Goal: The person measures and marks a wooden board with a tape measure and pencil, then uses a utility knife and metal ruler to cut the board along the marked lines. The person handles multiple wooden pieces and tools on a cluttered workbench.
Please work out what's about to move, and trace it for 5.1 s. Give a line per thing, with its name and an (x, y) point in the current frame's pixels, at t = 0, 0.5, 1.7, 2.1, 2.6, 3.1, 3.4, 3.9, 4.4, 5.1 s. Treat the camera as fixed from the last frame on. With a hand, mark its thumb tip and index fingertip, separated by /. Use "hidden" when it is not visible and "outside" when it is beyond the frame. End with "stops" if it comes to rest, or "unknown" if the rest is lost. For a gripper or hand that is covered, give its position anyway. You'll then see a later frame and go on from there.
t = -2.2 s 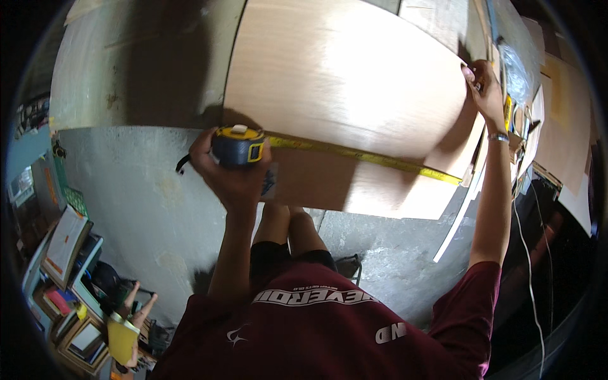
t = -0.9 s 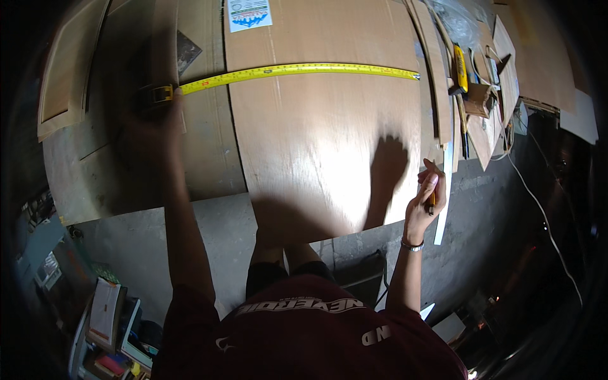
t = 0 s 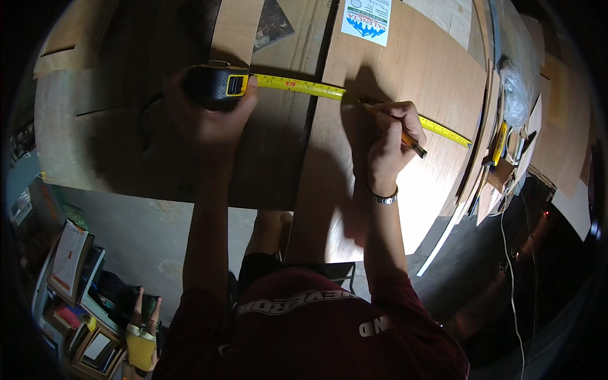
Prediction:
yellow and black tape measure: (217, 85) (222, 87) (223, 86) (223, 82) (218, 190) (216, 194) (217, 196) (218, 195) (218, 195) (288, 212)
orange pencil: (403, 137) (379, 132) (378, 132) (396, 168) (360, 235) (341, 231) (340, 230) (340, 230) (342, 231) (508, 358)
left hand: (253, 83)/(206, 70) (259, 88)/(204, 72) (260, 88)/(202, 69) (260, 83)/(208, 66) (246, 184)/(195, 172) (244, 185)/(192, 175) (244, 184)/(195, 178) (246, 184)/(194, 175) (247, 183)/(194, 176) (322, 211)/(272, 168)
right hand: (383, 115)/(377, 113) (356, 108)/(346, 110) (353, 107)/(344, 111) (382, 149)/(372, 149) (346, 215)/(350, 212) (323, 208)/(317, 207) (323, 208)/(315, 208) (322, 205)/(314, 205) (322, 206)/(314, 206) (525, 348)/(546, 321)

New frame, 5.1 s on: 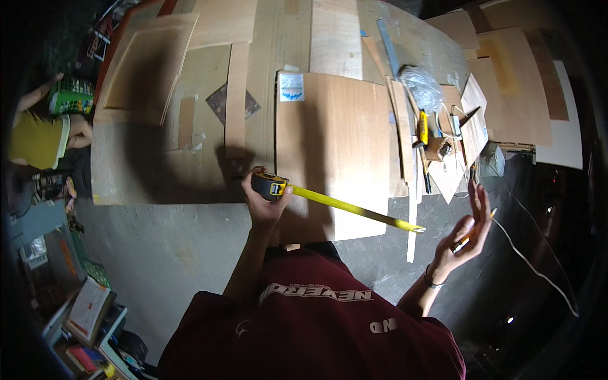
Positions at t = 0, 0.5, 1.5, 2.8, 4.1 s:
yellow and black tape measure: (269, 186) (357, 189) (398, 119) (407, 121) (407, 121)
orange pencil: (469, 236) (369, 169) hidden hidden hidden
large plywood board: (333, 152) (333, 152) (210, 157) (274, 154) (284, 159)
long metal ruler: (410, 142) (410, 142) (410, 142) (411, 138) (328, 153)
yellow utility knife: (423, 127) (423, 127) (423, 127) (413, 207) (336, 241)
left hand: (288, 187)/(260, 169) (342, 210)/(319, 189) (124, 254)/(126, 235) (189, 137)/(188, 138) (324, 169)/(343, 138)
right hand: (471, 213)/(486, 190) (347, 190)/(354, 170) (402, 114)/(401, 112) (406, 218)/(411, 206) (320, 246)/(337, 229)

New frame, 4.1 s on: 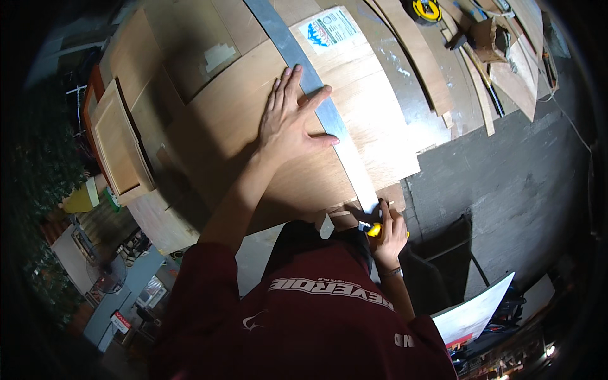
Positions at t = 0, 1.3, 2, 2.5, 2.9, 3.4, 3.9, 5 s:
long metal ruler: (328, 114) (327, 129) (329, 130) (327, 129) (323, 131) (324, 130) (328, 128) (327, 126)
left hand: (332, 138)/(331, 87) (328, 140)/(302, 72) stops
right hand: (371, 226)/(384, 202) (363, 220)/(374, 194) (360, 219)/(372, 194) (359, 215)/(373, 194) stops

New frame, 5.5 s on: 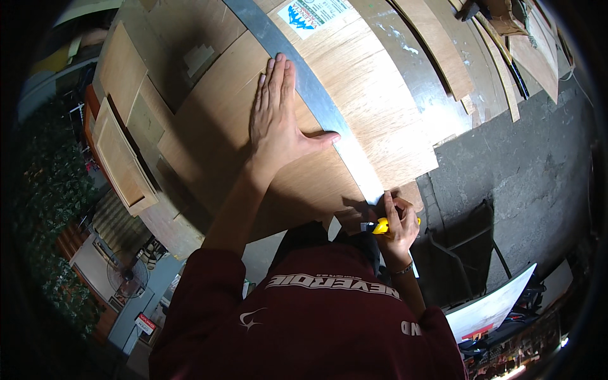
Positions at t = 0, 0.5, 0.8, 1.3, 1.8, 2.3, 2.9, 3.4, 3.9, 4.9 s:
long metal ruler: (332, 122) (340, 131) (338, 111) (341, 97) (340, 98) (338, 88) (343, 96) stops
yellow utility knife: (384, 226) (425, 201) (407, 164) (300, 16) (295, 23) (321, 57) (381, 167) (407, 206) (293, 17) (389, 179)
right hand: (372, 214)/(385, 193) (415, 215)/(425, 197) (403, 181)/(409, 153) (301, 24)/(305, 14) (296, 28)/(296, 19) (318, 64)/(324, 53) (377, 172)/(379, 151) (407, 212)/(409, 189) (291, 23)/(295, 14) (384, 182)/(386, 161)

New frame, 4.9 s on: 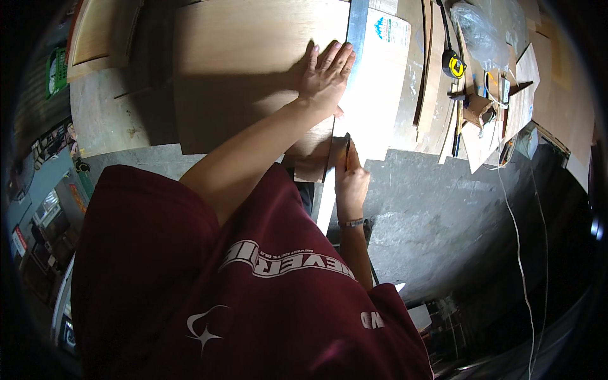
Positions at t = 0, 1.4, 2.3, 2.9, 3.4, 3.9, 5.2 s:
long metal ruler: (349, 81) (348, 81) (346, 88) (414, 70) stops
yellow utility knife: (348, 152) (360, 75) (338, 175) (387, 82) (373, 23) (372, 22) (362, 86)
left hand: (337, 117)/(351, 54) (339, 114)/(351, 56) (356, 109)/(342, 51) (339, 60)/(346, 38) (343, 63)/(346, 43) (344, 61)/(347, 41) (345, 55)/(349, 28)
right hand: (344, 152)/(352, 139) (357, 77)/(362, 70) (324, 179)/(345, 171) (379, 93)/(388, 76) (371, 29)/(377, 33) (370, 26)/(374, 31) (359, 94)/(363, 100)

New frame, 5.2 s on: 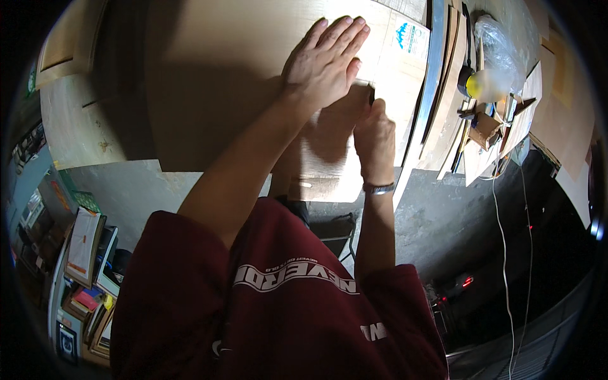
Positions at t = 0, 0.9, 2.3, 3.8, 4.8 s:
yellow utility knife: (371, 98) (362, 178) (387, 40) (395, 164) (426, 181)
plywood strip with blue sticker: hidden hidden hidden (383, 92) (401, 102)
right hand: (367, 106)/(370, 113) (358, 174)/(363, 179) (385, 47)/(384, 52) (379, 161)/(389, 168) (412, 173)/(411, 173)

